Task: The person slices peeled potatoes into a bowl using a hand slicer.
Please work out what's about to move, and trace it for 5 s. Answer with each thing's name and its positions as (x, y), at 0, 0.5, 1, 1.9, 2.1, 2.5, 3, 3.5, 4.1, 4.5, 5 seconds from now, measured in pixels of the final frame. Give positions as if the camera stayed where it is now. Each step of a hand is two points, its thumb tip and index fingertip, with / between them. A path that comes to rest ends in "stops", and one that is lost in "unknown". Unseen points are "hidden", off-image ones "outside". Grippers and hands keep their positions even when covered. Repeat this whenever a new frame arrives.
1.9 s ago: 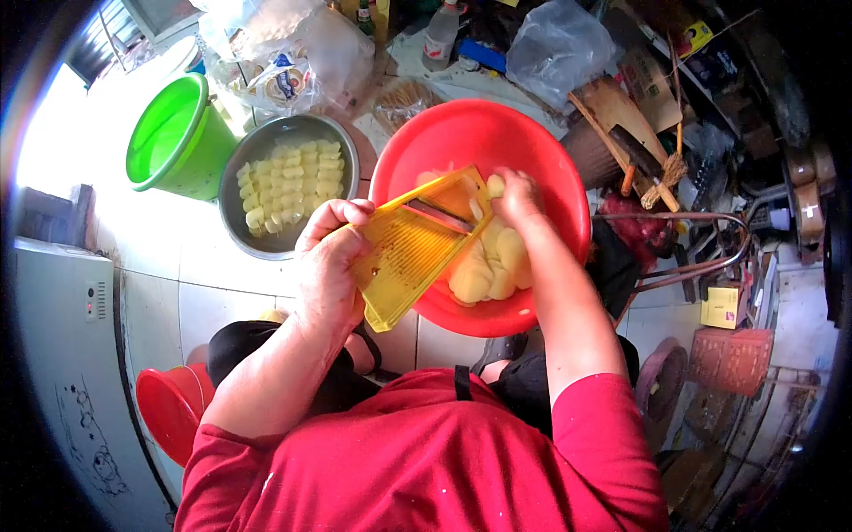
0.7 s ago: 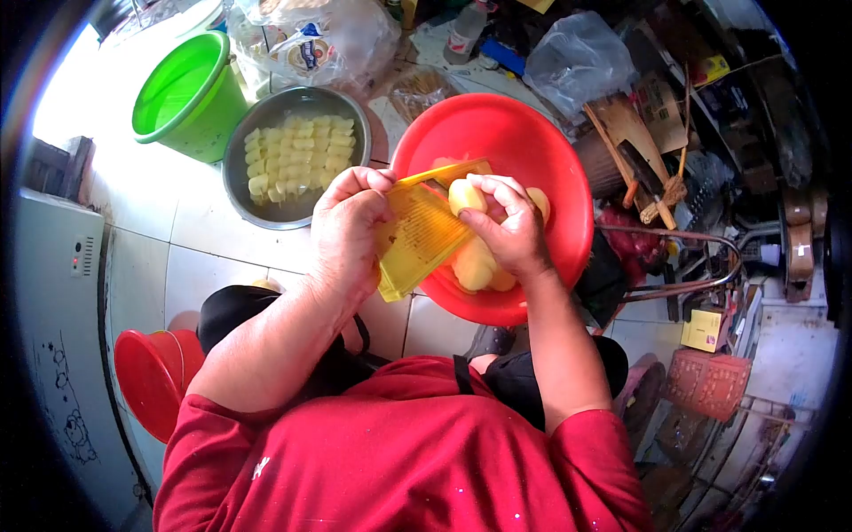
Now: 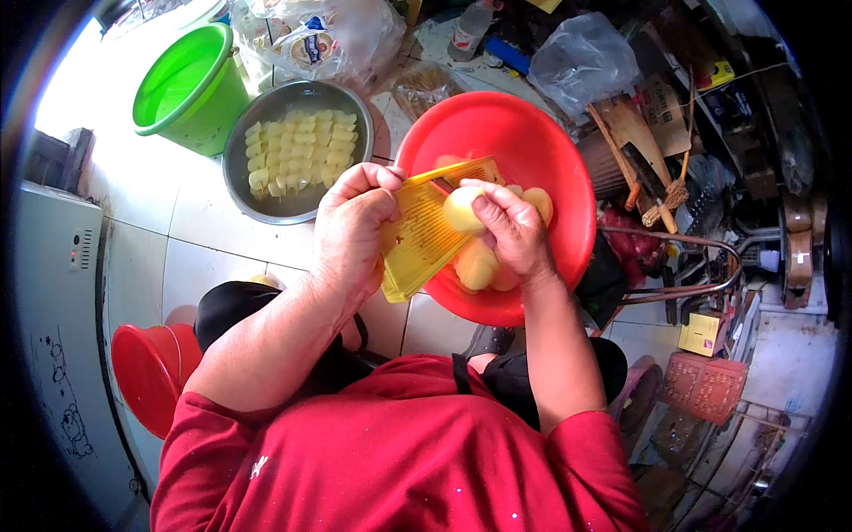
small peeled potato: (465, 209) (485, 197) (486, 199) (464, 199) (482, 194) (485, 193) (447, 204) (484, 196) (447, 217) (433, 224) (436, 225)
right hand: (474, 200)/(463, 189) (489, 193)/(500, 181) (485, 200)/(500, 184) (462, 209)/(474, 188) (480, 194)/(491, 181) (482, 192)/(492, 180) (447, 215)/(453, 191) (489, 185)/(491, 179) (454, 177)/(454, 153) (443, 182)/(439, 152) (450, 182)/(448, 156)

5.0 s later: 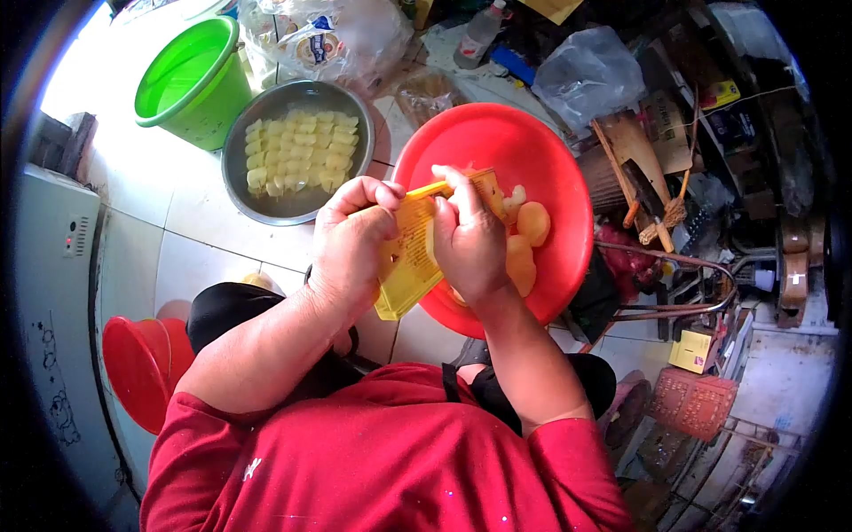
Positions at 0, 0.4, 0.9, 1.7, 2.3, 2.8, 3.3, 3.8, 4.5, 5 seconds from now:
yellow hand slicer: (421, 243) (430, 242) (425, 245) (432, 243) (437, 241) (443, 242) (444, 247) (435, 249) stops
small peeled potato: (431, 239) hidden hidden (480, 210) (485, 212) (489, 213) (480, 232) (467, 243) (450, 258) (448, 252)
large peeled potato: (532, 223) (532, 223) (532, 223) (532, 223) (528, 214) (524, 207) (501, 231) (476, 247) (481, 232) (483, 226)
left hand: (390, 221)/(391, 204) (397, 220)/(399, 206) (395, 222)/(396, 205) (400, 231)/(400, 206) (405, 229)/(403, 207) (413, 226)/(414, 204) (415, 240)/(415, 214) (411, 238)/(411, 211) (404, 236)/(403, 213) (396, 231)/(392, 209)
right hand: (448, 197)/(448, 170) (490, 185)/(494, 171) (468, 191)/(470, 171) (501, 186)/(502, 180) (510, 214)/(533, 197) (512, 216)/(537, 185) (511, 226)/(506, 200) (477, 249)/(477, 214) (474, 233)/(490, 206) (472, 228)/(490, 203)

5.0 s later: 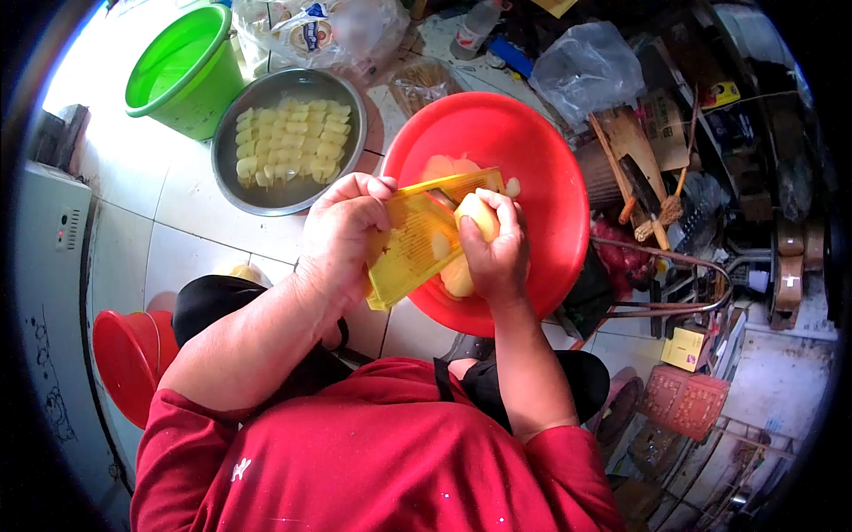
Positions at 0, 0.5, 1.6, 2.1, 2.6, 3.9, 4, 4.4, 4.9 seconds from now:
yellow hand slicer: (423, 235) (434, 239) (424, 242) (432, 246) (430, 248) (399, 245) (413, 245) (404, 244) (411, 246)
small peeled potato: (439, 245) (449, 251) (417, 266) (429, 266) (435, 266) (394, 278) (396, 278) (387, 281) (378, 296)
large peeled potato: (477, 218) (501, 208) (459, 230) (483, 210) (485, 204) (429, 247) (460, 221) (418, 247) (439, 232)
left hand: (385, 222)/(381, 199) (394, 229)/(392, 205) (386, 234)/(384, 211) (396, 226)/(395, 212) (404, 227)/(401, 217) (387, 227)/(381, 208) (387, 228)/(381, 209) (383, 226)/(380, 208) (389, 215)/(392, 209)
right hand: (465, 220)/(484, 195) (491, 206)/(508, 188) (449, 230)/(462, 205) (479, 195)/(490, 188) (488, 186)/(498, 190) (421, 274)/(454, 222) (449, 238)/(477, 204) (409, 284)/(442, 221) (431, 258)/(459, 210)

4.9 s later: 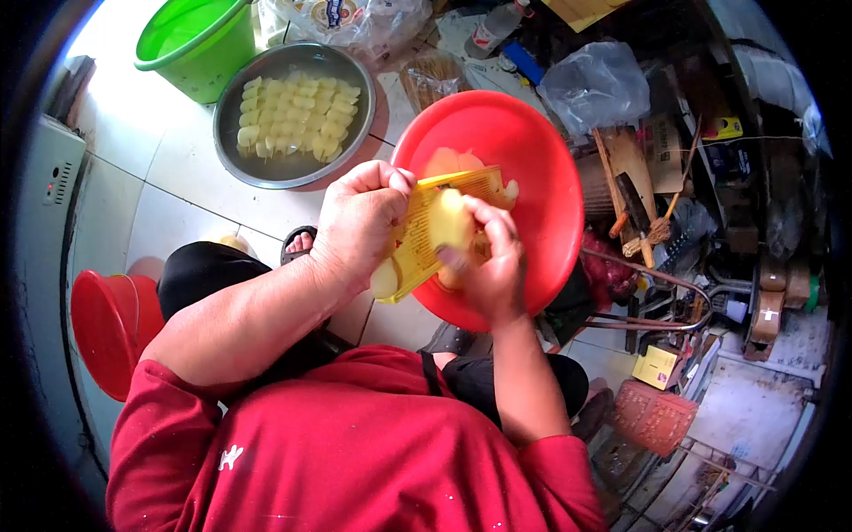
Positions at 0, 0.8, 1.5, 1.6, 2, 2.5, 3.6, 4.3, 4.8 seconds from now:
yellow hand slicer: (423, 231) (432, 231) (428, 240) (437, 244) (422, 242) hidden (420, 246) (432, 244) (434, 246)
small peeled potato: (385, 278) (396, 271) (406, 270) (424, 269) (364, 311) hidden hidden hidden hidden
large peeled potato: (450, 222) (482, 203) (458, 222) (491, 211) (441, 228) (430, 234) (430, 230) (480, 212) (483, 213)
left hand: (404, 199)/(409, 193) (402, 210)/(404, 192) (413, 202)/(414, 194) (409, 222)/(414, 205) (410, 204)/(413, 197) unknown
right hand: (438, 246)/(470, 202) (478, 220)/(496, 194) (450, 245)/(476, 206) (482, 220)/(499, 199) (433, 258)/(463, 212) (422, 266)/(454, 215) (427, 252)/(448, 215) (476, 221)/(486, 212) (493, 198)/(493, 201)

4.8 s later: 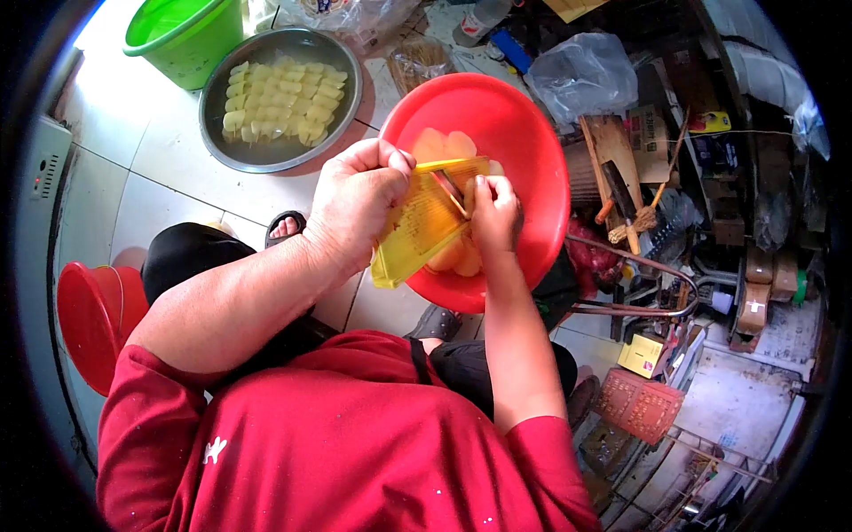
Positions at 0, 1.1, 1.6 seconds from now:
large peeled potato: (470, 194) (445, 210) (441, 206)
left hand: (405, 176)/(408, 170) (408, 175)/(410, 169) (399, 198)/(406, 178)
right hand: (480, 179)/(480, 182) (469, 176)/(470, 160) (464, 167)/(462, 155)

